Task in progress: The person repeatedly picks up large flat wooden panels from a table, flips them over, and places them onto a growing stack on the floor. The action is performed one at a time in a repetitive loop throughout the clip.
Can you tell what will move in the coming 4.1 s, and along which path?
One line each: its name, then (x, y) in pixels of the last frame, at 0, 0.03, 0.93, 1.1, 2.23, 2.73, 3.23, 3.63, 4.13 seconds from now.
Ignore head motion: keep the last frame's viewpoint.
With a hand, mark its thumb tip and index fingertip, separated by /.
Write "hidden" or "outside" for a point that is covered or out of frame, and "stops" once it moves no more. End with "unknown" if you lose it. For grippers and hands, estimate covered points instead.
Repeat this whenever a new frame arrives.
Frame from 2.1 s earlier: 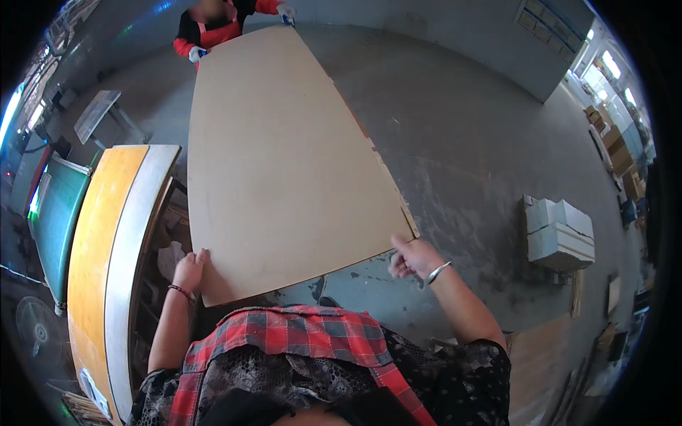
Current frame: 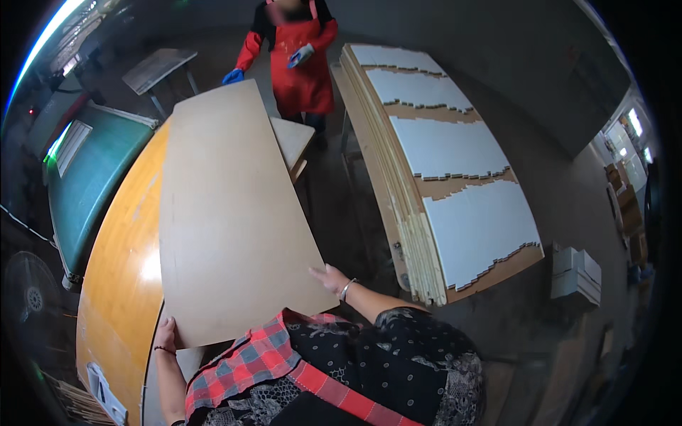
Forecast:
plain tan wooden panel: (229, 208) (229, 210) (248, 206) (238, 203) (178, 216) (176, 219) (175, 220) (167, 221) (142, 223)
left hand: (172, 316)/(178, 315) (174, 319)/(179, 318) (194, 296)/(197, 303) (190, 298)/(194, 305) (155, 317)/(159, 323) (153, 317)/(156, 322) (153, 318)/(156, 323) (148, 314)/(156, 324) (114, 308)/(126, 317)
right hand: (309, 269)/(314, 267) (309, 270)/(312, 269) (442, 257)/(469, 245) (438, 256)/(466, 246) (272, 255)/(287, 261) (272, 256)/(285, 261) (276, 255)/(285, 262) (251, 204)/(252, 215) (240, 194)/(239, 204)

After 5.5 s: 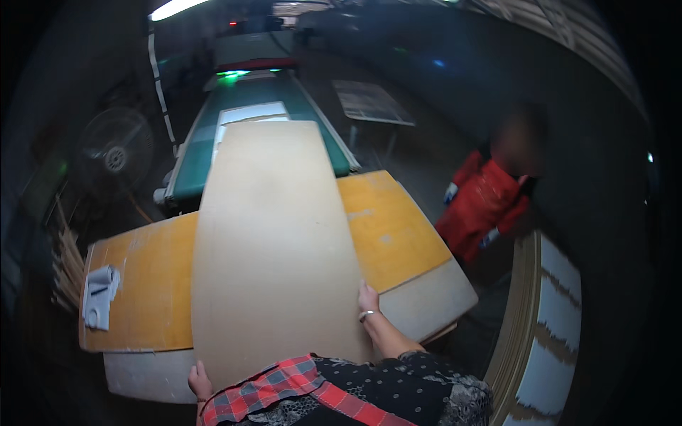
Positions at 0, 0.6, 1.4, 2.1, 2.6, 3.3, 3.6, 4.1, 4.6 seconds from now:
plain tan wooden panel: (275, 234) (275, 236) (256, 203) (267, 224) (263, 297) (316, 377) (358, 366) (369, 339) (382, 324)
tan wooden panel with white stripe: (252, 115) (252, 115) (289, 305) (294, 348) outside hidden hidden hidden hidden
batch of white strips: (252, 112) (252, 112) (290, 305) (296, 344) (292, 417) hidden hidden hidden hidden
left hand: (198, 362)/(202, 371) (209, 368)/(212, 378) (212, 287)/(200, 289) (225, 318)/(214, 314) (219, 389)/(221, 383) outside (248, 419)/(255, 421) (265, 369)/(278, 380) (264, 362)/(268, 369)
right hand: (364, 279)/(357, 290) (375, 285)/(366, 292) (332, 222)/(343, 224) (355, 280)/(363, 284) (365, 362)/(371, 366) outside outside (430, 417)/(412, 421) (410, 425)/outside

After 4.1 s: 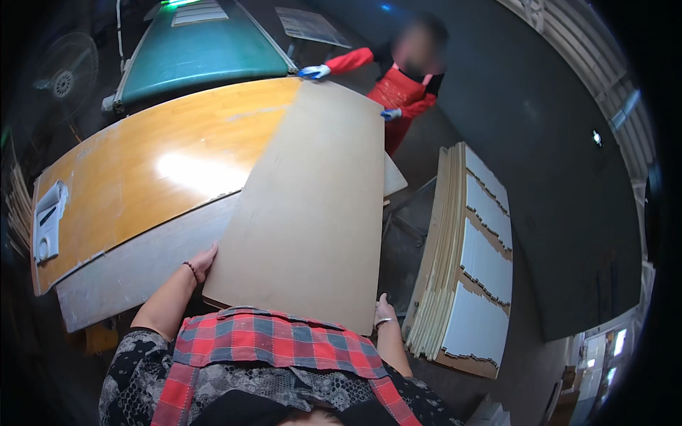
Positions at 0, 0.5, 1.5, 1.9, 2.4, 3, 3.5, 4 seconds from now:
plain tan wooden panel: (314, 202) (324, 189) (284, 147) hidden hidden hidden hidden hidden
tan wooden panel with white stripe: hidden hidden hidden (408, 246) (398, 240) (381, 231) (476, 290) (477, 292)
left hand: (218, 243)/(231, 257) (216, 236)/(220, 249) (263, 156)/(293, 138) (421, 312)/(411, 305) (358, 284)/(363, 266) (258, 209)/(250, 223) (394, 274)/(386, 282) (426, 314)/(411, 313)
right hand: (382, 293)/(365, 299) (365, 299)/(362, 309) (265, 252)/(253, 258) (353, 314)/(342, 293) (352, 328)/(352, 322) (384, 325)/(383, 318) (493, 359)/(487, 352) (488, 389)/(477, 393)

